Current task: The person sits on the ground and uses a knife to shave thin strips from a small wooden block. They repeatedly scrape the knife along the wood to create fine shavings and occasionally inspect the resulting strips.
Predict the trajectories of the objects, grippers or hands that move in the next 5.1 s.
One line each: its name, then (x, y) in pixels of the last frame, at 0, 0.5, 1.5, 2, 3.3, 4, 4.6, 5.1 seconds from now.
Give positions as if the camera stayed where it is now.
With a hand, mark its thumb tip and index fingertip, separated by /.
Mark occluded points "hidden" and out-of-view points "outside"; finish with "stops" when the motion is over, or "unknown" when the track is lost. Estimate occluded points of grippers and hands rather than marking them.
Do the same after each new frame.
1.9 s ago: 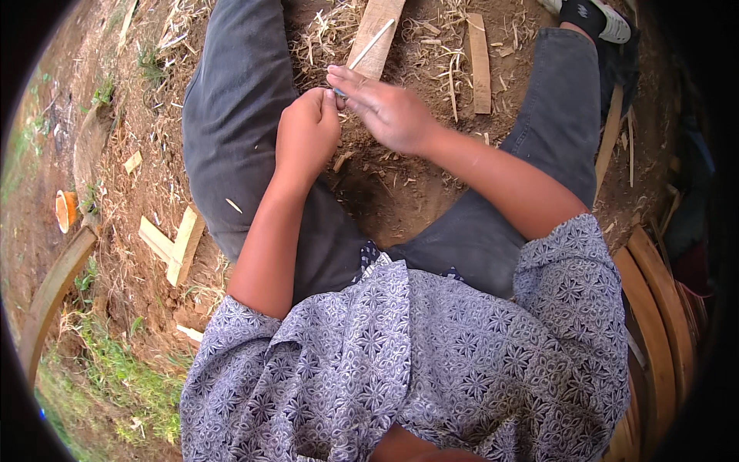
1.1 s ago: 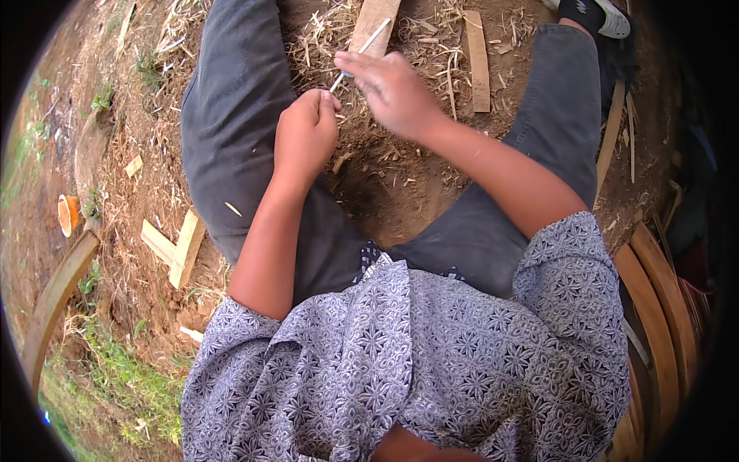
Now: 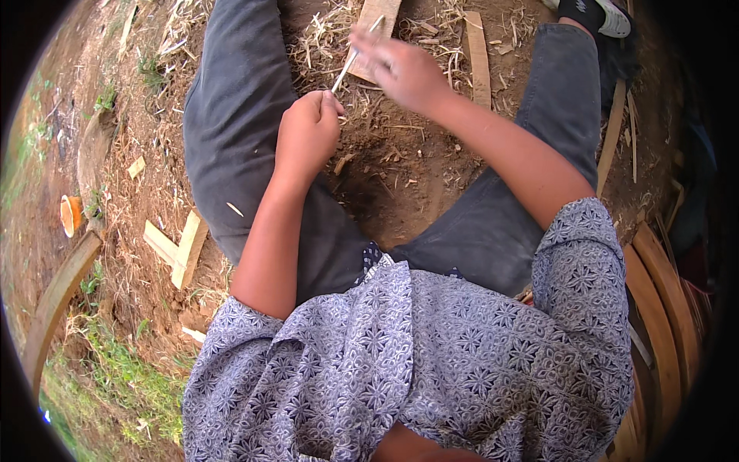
small folded piece of sandpaper: (354, 53) (332, 96) hidden hidden hidden hidden (385, 25) (388, 31)
left hand: (328, 95)/(334, 113) (327, 96)/(332, 113) (331, 91)/(335, 112) (329, 93)/(336, 116) (329, 92)/(330, 102) (329, 91)/(329, 98) stops
right hand: (363, 59)/(349, 37) (347, 88)/(327, 69) (367, 61)/(351, 43) (376, 49)/(360, 31) (360, 73)/(339, 54) (379, 58)/(359, 38) (393, 31)/(380, 20) (389, 34)/(377, 21)

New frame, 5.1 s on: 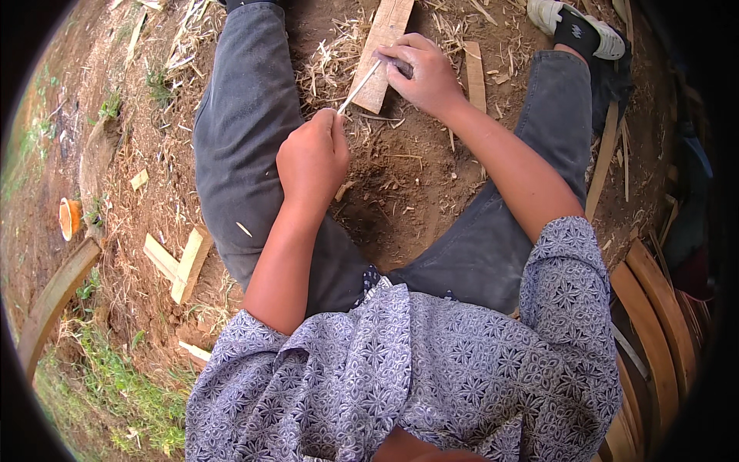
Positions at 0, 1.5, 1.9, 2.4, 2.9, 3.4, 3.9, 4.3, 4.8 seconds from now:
thin pale wooden stick: (359, 88) (354, 92) (356, 85) (355, 88) (362, 83) (459, 370) (486, 399) (315, 176) (346, 96)
small folded piece of sandpaper: (394, 61) (380, 59) (344, 114) (342, 117) (501, 141) (572, 283) (583, 409) (537, 299) (454, 184)
left hand: (337, 118)/(337, 124) (338, 117)/(339, 127) (336, 116)/(340, 127) (335, 117)/(338, 128) (325, 147)/(346, 147) (335, 377)/(382, 351) (363, 398)/(385, 371) (297, 191)/(300, 164) (320, 91)/(325, 94)
right hand: (394, 65)/(383, 51) (385, 88)/(355, 70) (379, 91)/(353, 70) (375, 106)/(351, 82) (501, 159)/(506, 125) (588, 292)/(595, 250) (546, 418)/(615, 406) (531, 318)/(552, 271) (462, 200)/(460, 165)

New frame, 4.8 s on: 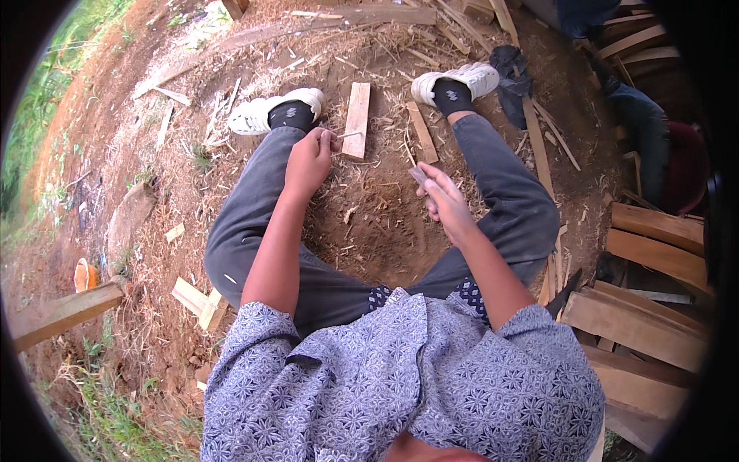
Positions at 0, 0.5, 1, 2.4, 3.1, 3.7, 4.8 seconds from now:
thin pale wooden stick: (342, 136) (329, 129) (316, 128) (331, 134) stops
small folded piece of sandpaper: (419, 177) (381, 154) (334, 129) (341, 133) (337, 131) hidden hidden
left hand: (327, 133)/(330, 139) (310, 120)/(324, 125) (318, 128)/(313, 125) (315, 138)/(314, 141) (318, 134)/(310, 139) (314, 133)/(309, 137) (302, 131)/(298, 139)
right hand: (426, 182)/(420, 167) (383, 156)/(381, 150) (339, 132)/(339, 125) (347, 133)/(340, 127) (344, 141)/(333, 129) stops

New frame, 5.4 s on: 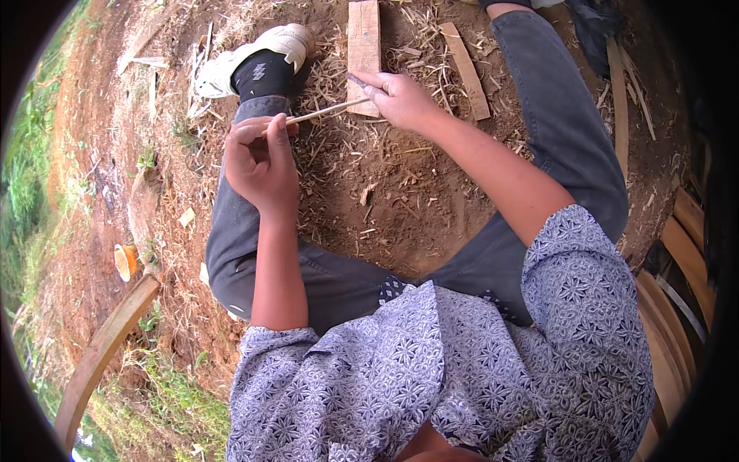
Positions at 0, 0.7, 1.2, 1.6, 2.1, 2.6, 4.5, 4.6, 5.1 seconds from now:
thin pale wooden stick: (318, 113) (317, 107) (317, 103) (303, 112) (300, 122) (296, 129) (296, 128) (299, 125) (302, 120)
small folded piece of sandpaper: (359, 82) (348, 88) (369, 63) hidden hidden hidden hidden hidden hidden
left hand: (277, 117)/(267, 127) (283, 115)/(271, 101) (289, 105)/(283, 112) (276, 119)/(268, 128) (264, 142)/(257, 152) (263, 145)/(258, 158) (270, 137)/(264, 154) (270, 136)/(264, 154) (265, 131)/(260, 149)
right hand: (366, 94)/(350, 79) (355, 93)/(342, 72) (376, 70)/(364, 46) (342, 111)/(319, 89) (340, 118)/(311, 91) (343, 116)/(318, 98) (318, 138)/(287, 120) (332, 126)/(307, 107) (341, 110)/(313, 93)

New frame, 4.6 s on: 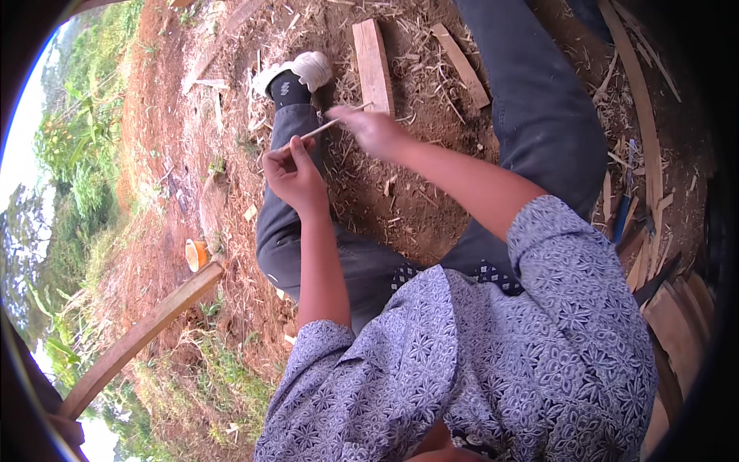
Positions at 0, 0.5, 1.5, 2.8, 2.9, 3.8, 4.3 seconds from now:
left hand: (295, 140)/(292, 154) (291, 137)/(290, 151) (287, 128)/(293, 137) (287, 128)/(290, 149) stops
right hand: (348, 129)/(326, 116) (358, 116)/(335, 105) (363, 113)/(344, 98) (343, 130)/(318, 117) (355, 122)/(334, 106) (346, 127)/(323, 120) (357, 118)/(339, 106)

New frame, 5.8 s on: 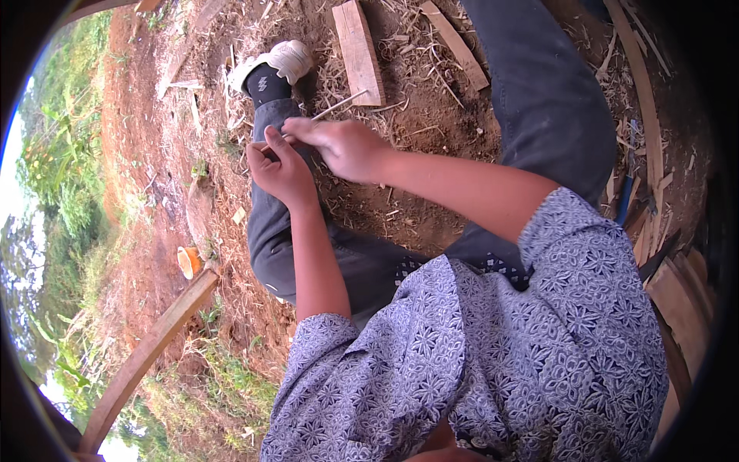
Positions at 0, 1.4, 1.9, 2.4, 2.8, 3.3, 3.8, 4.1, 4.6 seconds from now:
thin pale wooden stick: (319, 115) (318, 114) (315, 120) (311, 116) (312, 120) (242, 128) (272, 240) (298, 286) (336, 408)
small folded piece of sandpaper: hidden hidden hidden (353, 96) (352, 97) (394, 75) (428, 180) (396, 320) (396, 320)
left hand: (270, 130)/(279, 151) (271, 121)/(286, 148) (273, 122)/(286, 151) (270, 126)/(280, 132) (281, 133)/(289, 134) (229, 188)/(232, 174) (280, 286)/(276, 263) (282, 316)/(283, 296) (275, 379)/(274, 366)
right hand: (333, 131)/(304, 117) (339, 128)/(312, 110) (340, 134)/(311, 117) (367, 103)/(349, 87) (338, 123)/(313, 108) (396, 81)/(385, 63) (417, 169)/(413, 160) (372, 289)/(335, 244) (434, 451)/(396, 436)

